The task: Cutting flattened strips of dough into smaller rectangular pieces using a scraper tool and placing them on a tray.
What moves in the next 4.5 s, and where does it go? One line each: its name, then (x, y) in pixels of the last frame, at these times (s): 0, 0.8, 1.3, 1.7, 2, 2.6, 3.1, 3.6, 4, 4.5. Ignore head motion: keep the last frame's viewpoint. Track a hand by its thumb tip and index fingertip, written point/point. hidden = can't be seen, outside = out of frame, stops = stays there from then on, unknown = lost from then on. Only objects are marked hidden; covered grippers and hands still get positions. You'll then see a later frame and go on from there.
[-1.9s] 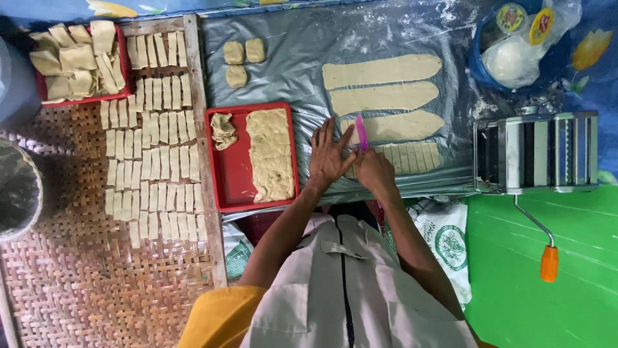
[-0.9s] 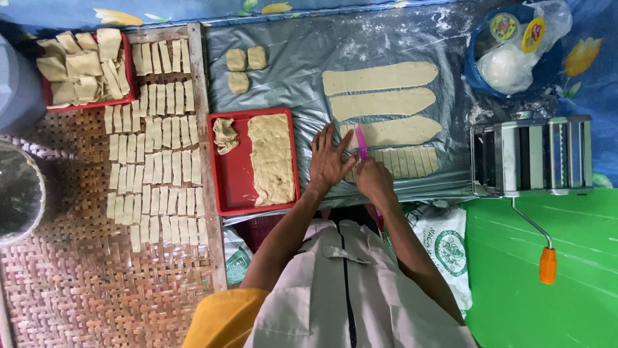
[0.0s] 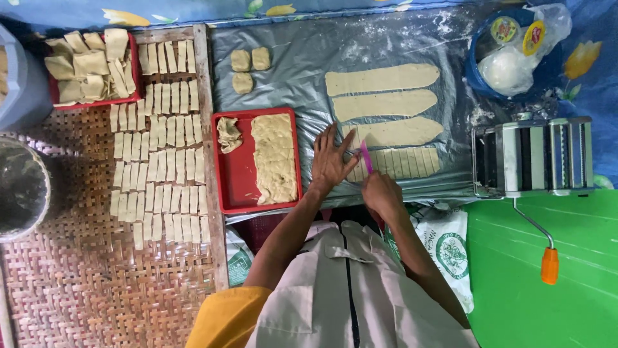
pink plastic knife: (367, 162) (372, 140) (370, 137) (370, 139) (370, 143) (373, 152) (376, 160) (369, 138) (375, 163) (369, 146)
right hand: (365, 178)/(370, 186) (374, 155)/(375, 162) (370, 153)/(374, 158) (370, 154)/(373, 163) (368, 155)/(371, 167) (373, 166)/(375, 178) (376, 175)/(378, 183) (364, 155)/(369, 167) (376, 178)/(379, 186) (370, 161)/(373, 168)

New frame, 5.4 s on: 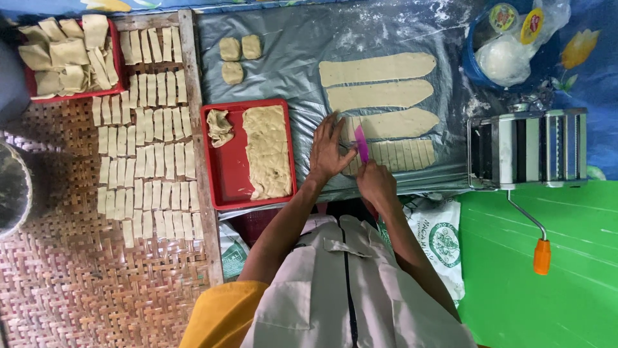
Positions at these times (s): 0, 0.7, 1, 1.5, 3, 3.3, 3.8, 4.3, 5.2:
pink plastic knife: (362, 149) (358, 134) (360, 140) (356, 148) (372, 131) stops
left hand: (357, 148)/(344, 120) (352, 149)/(344, 120) (346, 142)/(342, 121) (342, 141)/(339, 120) (364, 156)/(362, 130) (363, 154)/(361, 130) (362, 153)/(359, 130) (362, 152)/(358, 127) (361, 150)/(355, 125)
right hand: (365, 164)/(367, 171) (357, 152)/(362, 158) (362, 158)/(364, 164) (358, 163)/(364, 171) (376, 146)/(377, 152) (374, 146)/(377, 154) (374, 145)/(375, 153) (376, 149)/(376, 156) (370, 147)/(374, 156)

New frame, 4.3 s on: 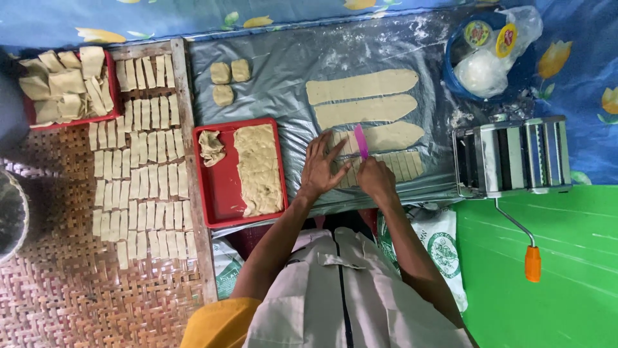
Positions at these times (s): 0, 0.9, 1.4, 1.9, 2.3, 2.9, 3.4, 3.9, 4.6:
pink plastic knife: (362, 145) (363, 146) (366, 159) (368, 161) (375, 158) (370, 161) (363, 143) (380, 141) (364, 136)
left hand: (351, 165)/(346, 141) (350, 164)/(344, 140) (350, 163)/(344, 139) (348, 162)/(343, 139) (349, 162)/(342, 139) (349, 163)/(341, 140) (350, 163)/(341, 139) (349, 155)/(350, 136) (350, 149)/(345, 130)
right hand: (366, 161)/(366, 168) (360, 160)/(365, 168) (368, 174)/(370, 182) (370, 177)/(371, 186) (373, 172)/(381, 183) (370, 173)/(375, 182) (364, 157)/(368, 166) (382, 159)/(384, 165) (370, 152)/(369, 158)

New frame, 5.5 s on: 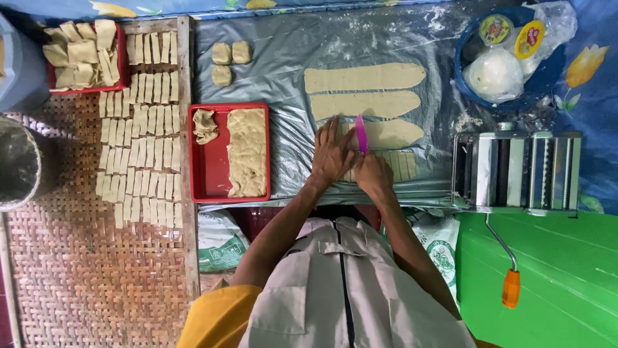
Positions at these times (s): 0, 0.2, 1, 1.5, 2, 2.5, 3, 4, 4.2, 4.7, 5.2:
pink plastic knife: (362, 137) (362, 136) (357, 138) (359, 147) (359, 154) (365, 138) (371, 140) (370, 139) (369, 140) (368, 141) (370, 161)
left hand: (353, 152)/(354, 131) (353, 152)/(354, 130) (352, 153)/(352, 131) (348, 149)/(351, 130) (343, 148)/(347, 130) (341, 149)/(345, 130) (360, 155)/(363, 134) (361, 156)/(363, 134) (361, 156)/(363, 134) (359, 157)/(360, 137) (354, 154)/(356, 136)
right hand: (362, 155)/(367, 161) (364, 154)/(366, 159) (351, 160)/(354, 168) (356, 167)/(356, 175) (358, 176)/(360, 184) (359, 158)/(360, 166) (371, 157)/(374, 164) (362, 160)/(369, 167) (363, 158)/(365, 166) (362, 156)/(362, 169) (364, 182)/(369, 190)

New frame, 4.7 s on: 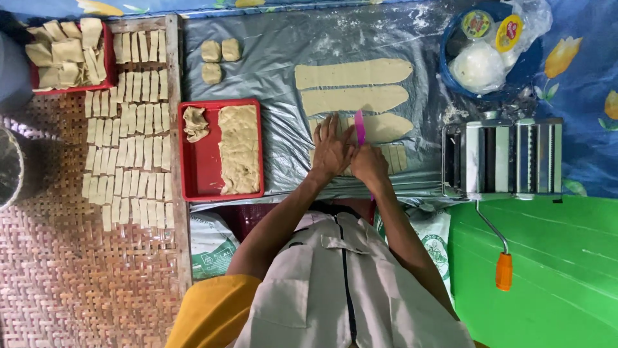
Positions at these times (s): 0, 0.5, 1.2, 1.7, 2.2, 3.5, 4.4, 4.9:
pink plastic knife: (360, 131) (363, 151) (365, 129) (344, 142) (342, 142) (339, 131) (361, 137) (333, 150)
left hand: (352, 148)/(353, 129) (347, 145)/(349, 128) (340, 148)/(341, 129) (314, 147)/(309, 126) (313, 145)/(306, 127) (316, 143)/(306, 127) (312, 145)/(311, 130) (304, 147)/(302, 130)
right hand: (355, 147)/(356, 160) (358, 172)/(363, 181) (363, 146)/(365, 153) (346, 157)/(350, 164) (343, 159)/(349, 169) (334, 156)/(338, 170) (358, 154)/(363, 165) (332, 165)/(338, 176)

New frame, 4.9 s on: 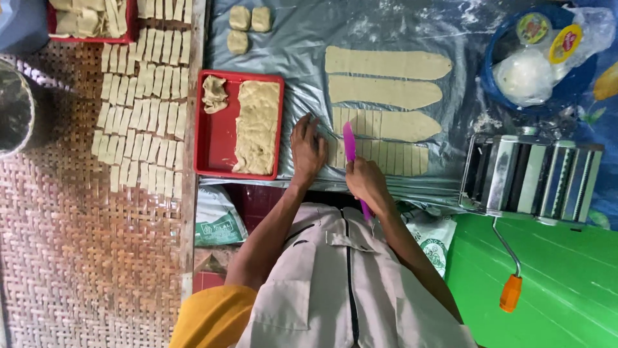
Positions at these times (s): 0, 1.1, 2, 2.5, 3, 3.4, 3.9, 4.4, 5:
pink plastic knife: (350, 146) (342, 131) (388, 132) (387, 129) (385, 127) (384, 125) (383, 123) (382, 133) (382, 131)
left hand: (320, 139)/(319, 120) (319, 138)/(315, 121) (373, 143)/(380, 122) (376, 142)/(380, 122) (374, 140)/(376, 120) (369, 134)/(370, 115) (369, 135)/(370, 116) (366, 135)/(369, 116) (364, 134)/(368, 117)
right hand: (347, 162)/(351, 173) (335, 154)/(338, 167) (386, 148)/(386, 159) (384, 147)/(386, 155) (379, 146)/(381, 156) (374, 149)/(377, 156) (372, 146)/(374, 150) (375, 154)/(376, 164) (375, 158)/(375, 161)

